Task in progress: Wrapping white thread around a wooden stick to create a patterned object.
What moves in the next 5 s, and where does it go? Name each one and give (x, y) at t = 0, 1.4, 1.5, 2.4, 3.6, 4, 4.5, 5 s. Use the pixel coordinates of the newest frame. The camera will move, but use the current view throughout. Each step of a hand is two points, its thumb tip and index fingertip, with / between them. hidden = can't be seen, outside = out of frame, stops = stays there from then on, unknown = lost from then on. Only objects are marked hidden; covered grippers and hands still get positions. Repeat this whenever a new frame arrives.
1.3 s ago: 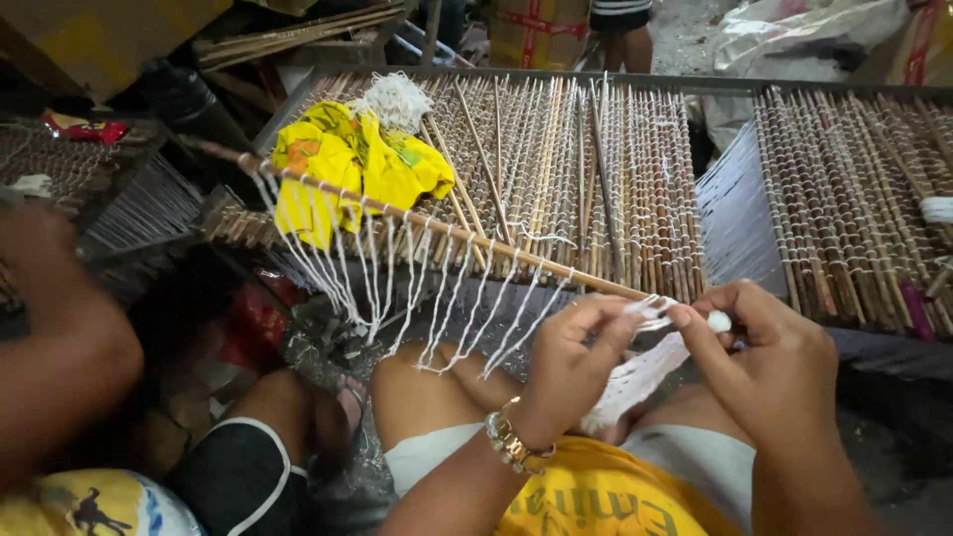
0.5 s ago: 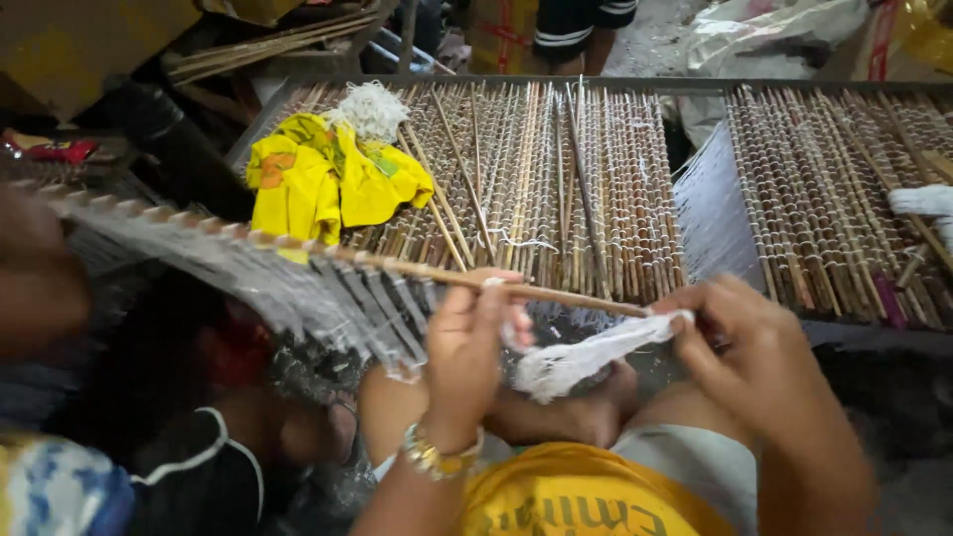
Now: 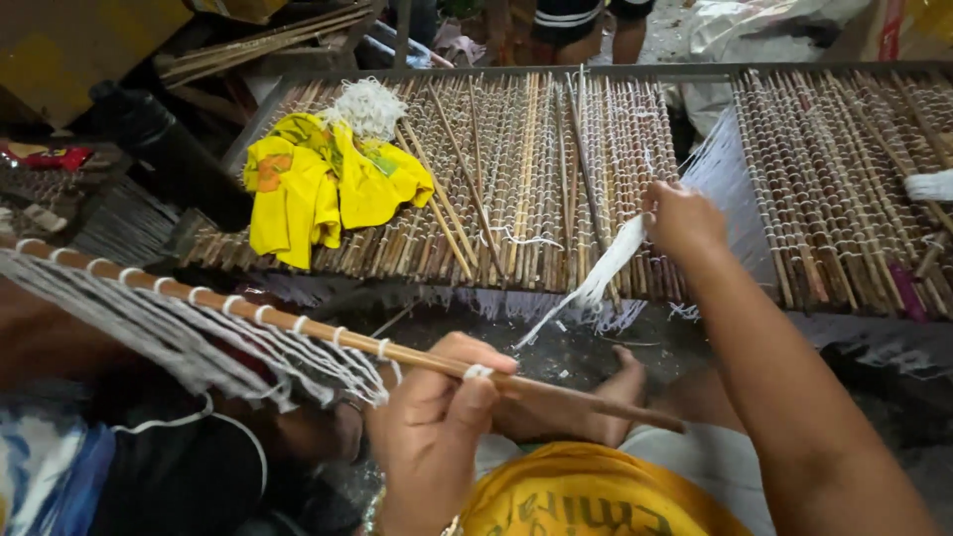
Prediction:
light brown wooden stick with hanging threads: (350, 339) (330, 262) (327, 263) (304, 249) (318, 250) (559, 19) outside outside
left hand: (480, 376)/(512, 374) (631, 355)/(627, 341) (610, 341)/(630, 330) (581, 329)/(585, 297) (528, 312)/(546, 339) (536, 352)/(545, 377) (551, 402)/(556, 409) (557, 415)/(556, 425)
right hand: (650, 216)/(643, 211) (662, 321)/(644, 313) (655, 325)/(647, 318) (668, 328)/(648, 299) (673, 330)/(629, 300) (920, 198)/(857, 138) outside outside

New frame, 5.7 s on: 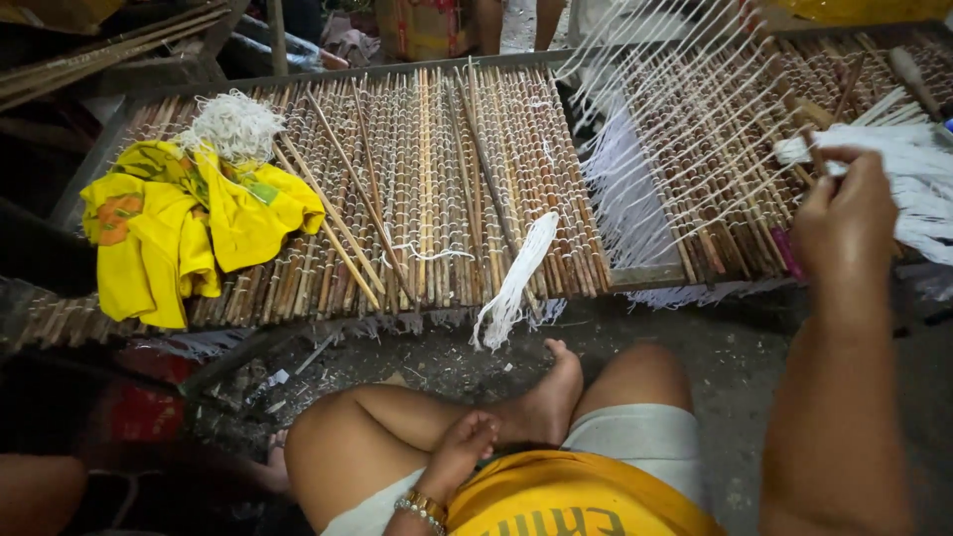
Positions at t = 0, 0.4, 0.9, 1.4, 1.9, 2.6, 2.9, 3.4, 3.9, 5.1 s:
light brown wooden stick with hanging threads: (774, 67) (640, 147) (592, 181) (576, 176) stops
bundle of white threads: (520, 275) (520, 275) (520, 275) (520, 275) (521, 276) (475, 444) (461, 441) (334, 406) (315, 371) (313, 373)
dark gray-brown wooden stick: (488, 182) (488, 182) (488, 182) (488, 182) (488, 182) (489, 186) (501, 192) (607, 265) (527, 326) (507, 351)
left hand: (493, 421)/(499, 429) (493, 421)/(498, 430) (495, 421)/(500, 429) (499, 421)/(500, 431) (485, 421)/(488, 416) (496, 450)/(494, 422) (455, 424)/(477, 399) (315, 379)/(315, 340) (317, 356)/(314, 323) (298, 371)/(309, 336)
right hand: (830, 183)/(826, 159) (691, 256)/(685, 228) (623, 273)/(620, 239) (582, 221)/(563, 202) (582, 251)/(573, 241) (527, 310)/(527, 268) (551, 283)/(532, 275) (637, 338)/(625, 302) (664, 341)/(663, 327) (651, 378)/(627, 357)

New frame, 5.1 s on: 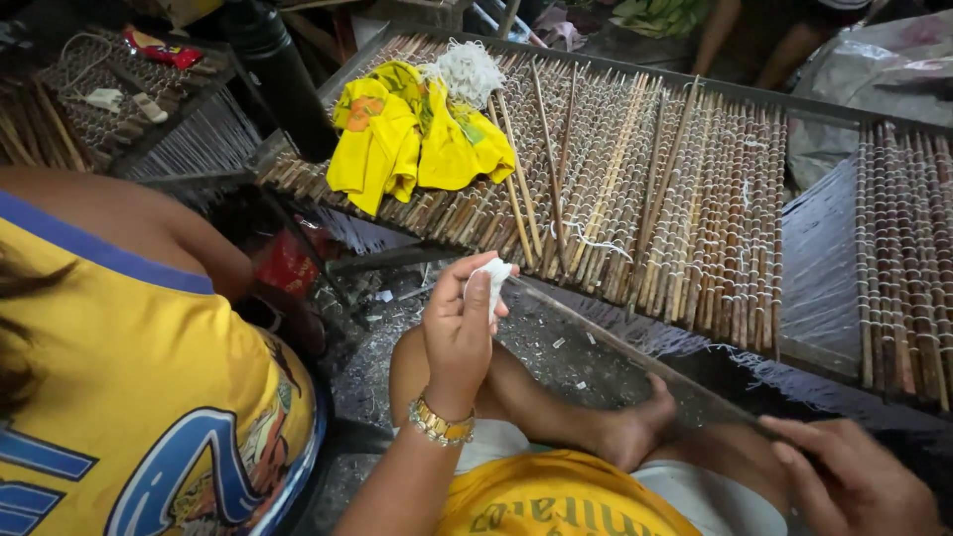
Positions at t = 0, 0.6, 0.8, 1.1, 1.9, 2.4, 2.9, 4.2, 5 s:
bundle of white threads: (493, 287) (505, 287) (514, 310) (525, 325) (546, 323) (549, 342) (561, 334) (525, 343) (633, 427)
dark gray-brown wooden stick: (640, 354) (650, 359) (633, 358) (636, 347) (651, 351) (657, 358) (661, 362) (621, 370) (691, 416)
left hand: (481, 280)/(496, 259) (497, 296)/(492, 255) (517, 291)/(522, 273) (521, 290)/(526, 272) (532, 296)/(523, 288) (511, 287)/(512, 266) (521, 292)/(515, 260) (477, 295)/(517, 300) (573, 363)/(607, 362)
right hand: (783, 448)/(764, 417) (770, 431)/(766, 409) (773, 443)/(751, 417) (768, 430)/(750, 394) (777, 429)/(771, 403) (788, 437)/(782, 413) (809, 445)/(797, 424) (762, 432)/(739, 416) (673, 421)/(661, 403)

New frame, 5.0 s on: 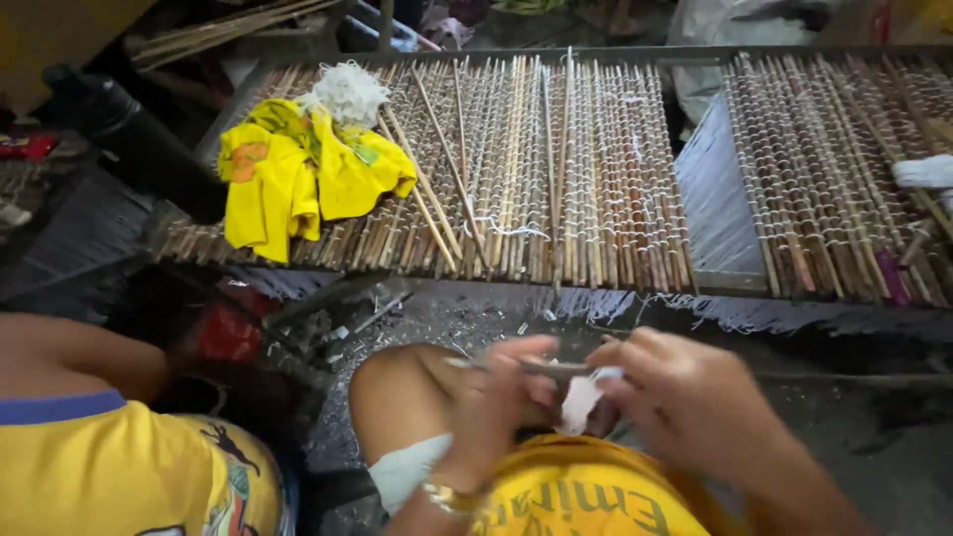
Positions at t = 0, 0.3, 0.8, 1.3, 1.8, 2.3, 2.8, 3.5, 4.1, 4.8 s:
bundle of white threads: (581, 399) (585, 384) (588, 379) (603, 368) (592, 358) (577, 379) (591, 362) (598, 361) (586, 365) (594, 348)
dark gray-brown wooden stick: (625, 374) (592, 345) (585, 342) (577, 333) (575, 326) (595, 320) (580, 325) (591, 313) (582, 315) (593, 283)
left hand: (510, 355)/(544, 343) (555, 352)/(558, 322) (577, 355)/(594, 357) (583, 357)/(592, 353) (601, 370)/(578, 364) (515, 324)/(539, 326) (576, 350)/(590, 346) (535, 329)/(526, 319) (485, 304)/(495, 335) (432, 286)/(445, 307)
right hand: (610, 385)/(597, 370) (640, 350)/(619, 333) (618, 356)/(619, 349) (635, 338)/(617, 333) (625, 336)/(616, 332) (623, 338)/(634, 321) (602, 344)/(617, 324) (636, 324)/(647, 321) (619, 334)/(623, 319) (661, 302)/(668, 284)

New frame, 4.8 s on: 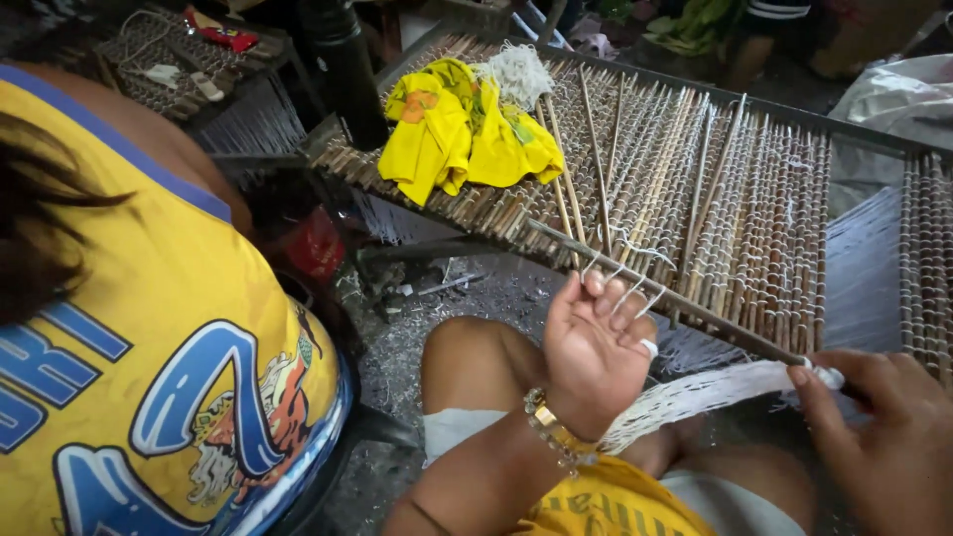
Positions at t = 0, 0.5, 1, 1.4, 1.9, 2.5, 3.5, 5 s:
bundle of white threads: (707, 392) (731, 394) (806, 368) (721, 394) (745, 415) (747, 410) (733, 417) (721, 413)
dark gray-brown wooden stick: (730, 329) (737, 304) (748, 211) (663, 297) (671, 320) (665, 315) (663, 313) (653, 297)
left hand: (580, 274)/(591, 298) (562, 263)/(575, 286) (632, 355)/(629, 364) (681, 309)/(702, 317) (751, 386)/(758, 398) (723, 375)/(731, 384) (740, 389)/(742, 396) (659, 322)/(649, 345)
right hand: (804, 372)/(819, 357) (828, 349)/(839, 340) (881, 302)/(878, 290) (811, 390)/(805, 361) (793, 393)/(798, 387) (771, 392)/(800, 395) (785, 389)/(786, 374) (772, 376)/(761, 363)

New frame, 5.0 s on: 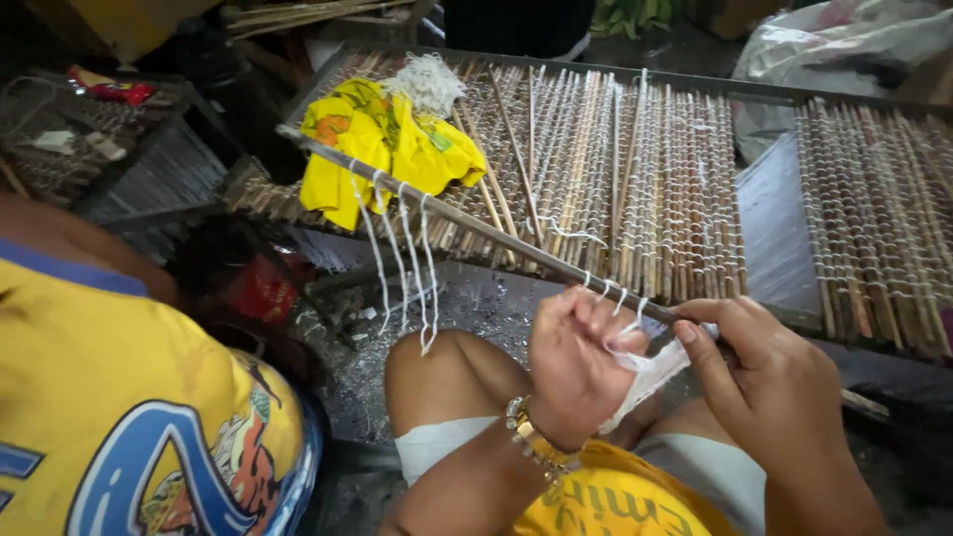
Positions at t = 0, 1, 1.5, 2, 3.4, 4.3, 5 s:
bundle of white threads: (652, 372) hidden hidden (767, 378) (682, 359) (690, 350) (662, 374)
dark gray-brown wooden stick: (573, 275) hidden hidden (668, 226) (537, 262) (512, 247) (510, 244)
left hand: (583, 297)/(578, 322) (471, 325)/(489, 352) (525, 375)/(512, 398) (651, 288)/(665, 270) (673, 349)/(676, 343) (682, 360)/(638, 359) (670, 344)/(667, 343)

